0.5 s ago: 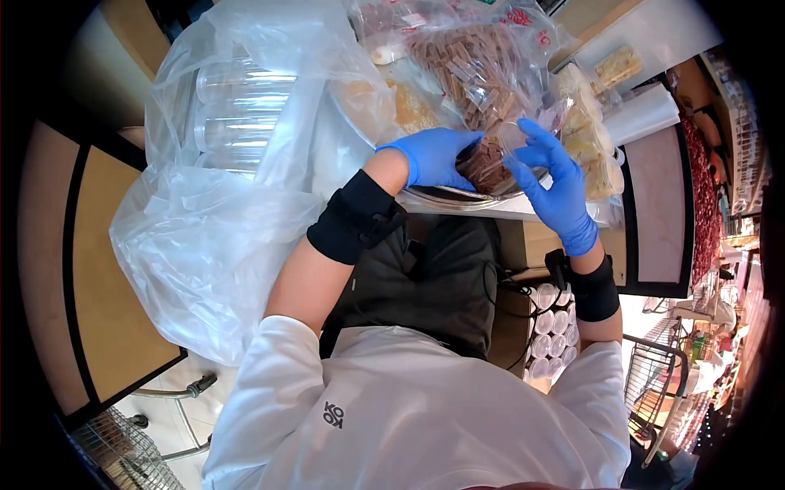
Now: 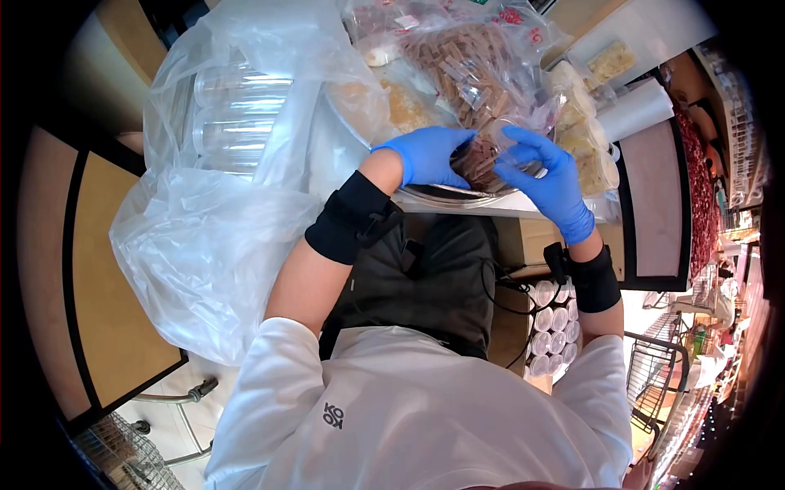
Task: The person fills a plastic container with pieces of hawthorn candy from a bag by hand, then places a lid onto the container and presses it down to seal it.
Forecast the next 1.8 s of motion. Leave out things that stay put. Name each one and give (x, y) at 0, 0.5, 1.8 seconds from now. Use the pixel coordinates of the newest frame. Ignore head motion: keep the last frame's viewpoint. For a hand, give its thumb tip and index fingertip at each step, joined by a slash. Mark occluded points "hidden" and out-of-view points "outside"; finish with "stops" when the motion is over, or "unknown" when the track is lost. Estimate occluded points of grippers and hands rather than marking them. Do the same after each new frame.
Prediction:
left hand: (467, 187)/(475, 133) (464, 184)/(475, 137) (449, 128)/(461, 87)
right hand: (499, 165)/(506, 125) (495, 164)/(495, 123) (517, 143)/(520, 136)

